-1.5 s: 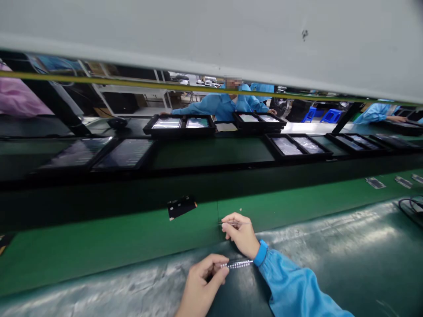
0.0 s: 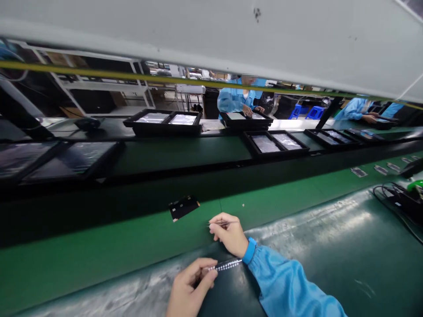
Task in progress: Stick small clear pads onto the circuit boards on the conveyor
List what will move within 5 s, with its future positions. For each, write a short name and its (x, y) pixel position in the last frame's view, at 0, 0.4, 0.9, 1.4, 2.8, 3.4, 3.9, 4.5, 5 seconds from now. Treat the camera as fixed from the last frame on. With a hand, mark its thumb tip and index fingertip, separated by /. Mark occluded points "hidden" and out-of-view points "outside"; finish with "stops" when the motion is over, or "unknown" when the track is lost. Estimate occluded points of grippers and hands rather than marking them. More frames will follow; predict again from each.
metal tweezers: (223, 223) (225, 221) (231, 222) (221, 204) (259, 228) (258, 225) (238, 236) (248, 250) (246, 257)
narrow strip of clear pads: (225, 266) (226, 264) (229, 269) (230, 266) (220, 270) (225, 272) (237, 288) (232, 273) (226, 274)
circuit board with silver shield: (184, 207) (184, 207) (184, 207) (201, 207) (240, 258) (240, 258) (235, 257) (228, 255) (228, 255)
left hand: (216, 269)/(217, 267) (216, 269)/(217, 268) (217, 273)/(221, 270) (217, 272)/(220, 268) (220, 273)/(223, 270) (219, 275)/(221, 270) (224, 287)/(226, 285) (222, 276)/(224, 278) (222, 275)/(223, 281)
right hand: (209, 226)/(211, 226) (210, 223)/(211, 227) (222, 216)/(218, 218) (214, 210)/(214, 206) (246, 231)/(243, 233) (254, 231)/(249, 230) (239, 270)/(231, 255) (234, 262)/(231, 257) (227, 273)/(228, 268)

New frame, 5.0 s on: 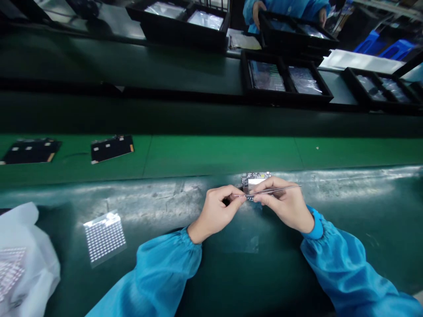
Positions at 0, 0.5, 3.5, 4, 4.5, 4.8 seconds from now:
metal tweezers: (274, 189) (279, 174) (260, 164) (262, 160) (285, 162) (275, 176)
circuit board with silver shield: (256, 183) (256, 183) (252, 176) (257, 170) (278, 147) (289, 153)
right hand: (253, 197)/(253, 194) (259, 177)/(262, 181) (258, 189)/(252, 171) (258, 181)/(258, 167) (276, 157)/(271, 159) (257, 186)/(257, 173)

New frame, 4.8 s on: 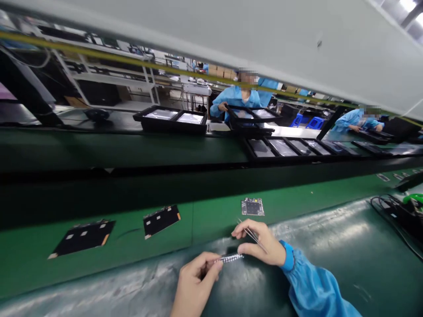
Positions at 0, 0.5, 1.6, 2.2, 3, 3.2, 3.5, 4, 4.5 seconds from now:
metal tweezers: (252, 236) (250, 252) (220, 193) (243, 239) (185, 214) (256, 208) (265, 231) (279, 243) (260, 255)
narrow strip of clear pads: (230, 258) (233, 258) (221, 293) (220, 303) (219, 313) (221, 305) (222, 296) (248, 271) (240, 275)
circuit board with silver shield: (162, 220) (162, 220) (201, 204) (225, 243) (223, 248) stops
circuit board with silver shield: (83, 238) (83, 238) (83, 238) (83, 238) (138, 239) (221, 220) (267, 252) (254, 240) (254, 240)
left hand: (223, 261)/(223, 267) (225, 265)/(226, 265) (203, 300)/(206, 297) (206, 305)/(210, 305) (209, 314)/(213, 311) (208, 306)/(211, 304) (205, 301)/(208, 298) (237, 274)/(239, 276) (238, 275)/(239, 284)
right hand: (238, 250)/(237, 236) (234, 263)/(235, 254) (209, 198)/(209, 201) (234, 260)/(236, 245) (177, 229)/(178, 216) (244, 222)/(245, 207) (262, 252)/(257, 237) (268, 244)/(259, 252) (243, 272)/(245, 271)

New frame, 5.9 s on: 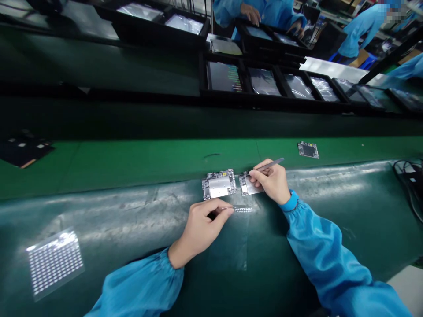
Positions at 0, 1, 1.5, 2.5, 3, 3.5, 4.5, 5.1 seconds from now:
metal tweezers: (266, 166) (264, 169) (266, 192) (273, 169) (275, 191) (260, 197) (253, 178) (224, 165)
narrow strip of clear pads: (243, 210) (243, 209) (242, 211) (242, 211) (242, 212) (240, 210) (243, 215) (244, 221)
left hand: (231, 208)/(232, 213) (230, 208)/(232, 213) (230, 209)/(232, 213) (230, 209)/(232, 215) (229, 210)/(231, 214) (230, 210)/(232, 216) (232, 212)/(232, 220) (234, 216)/(234, 225)
right hand: (250, 171)/(255, 172) (248, 173)/(252, 175) (260, 193)/(261, 194) (254, 175)/(254, 177) (266, 193)/(262, 197) (239, 207)/(239, 205) (229, 188)/(232, 190) (209, 174)/(218, 172)

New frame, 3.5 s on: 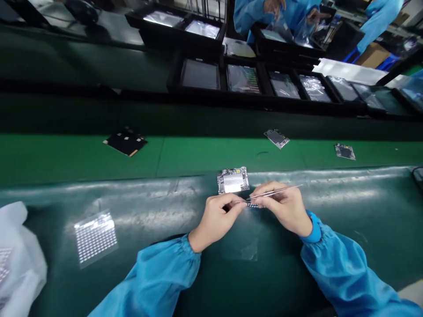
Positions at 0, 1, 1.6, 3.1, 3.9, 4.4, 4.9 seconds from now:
metal tweezers: (274, 192) (267, 174) (239, 162) (254, 159) (261, 152) (276, 185) (265, 208)
narrow strip of clear pads: (252, 204) (256, 209) (256, 214) (246, 237) (233, 226) (236, 210) (234, 210)
circuit board with silver shield: (126, 142) (126, 142) (126, 142) (126, 142) (239, 161) (240, 178) (240, 178)
left hand: (244, 203)/(244, 210) (245, 206)/(245, 213) (247, 210)/(246, 218) (232, 230)/(233, 237) (219, 223)/(220, 229) (223, 211)/(226, 215) (236, 213)/(236, 201)
right hand: (254, 200)/(253, 199) (245, 182)/(247, 185) (225, 169)/(232, 169) (238, 160)/(233, 159) (240, 163)/(245, 147) (264, 178)/(245, 184) (248, 210)/(248, 210)

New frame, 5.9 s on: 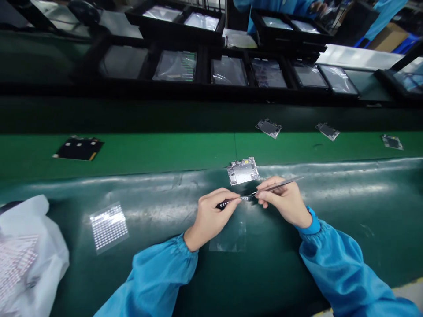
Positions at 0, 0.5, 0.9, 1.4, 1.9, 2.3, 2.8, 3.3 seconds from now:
metal tweezers: (276, 185) (271, 186) (271, 186) (258, 153) (247, 151) (245, 152) stops
right hand: (257, 194)/(258, 191) (252, 195)/(258, 194) (251, 196)/(258, 194) (239, 164)/(248, 162) (230, 160)/(239, 161) stops

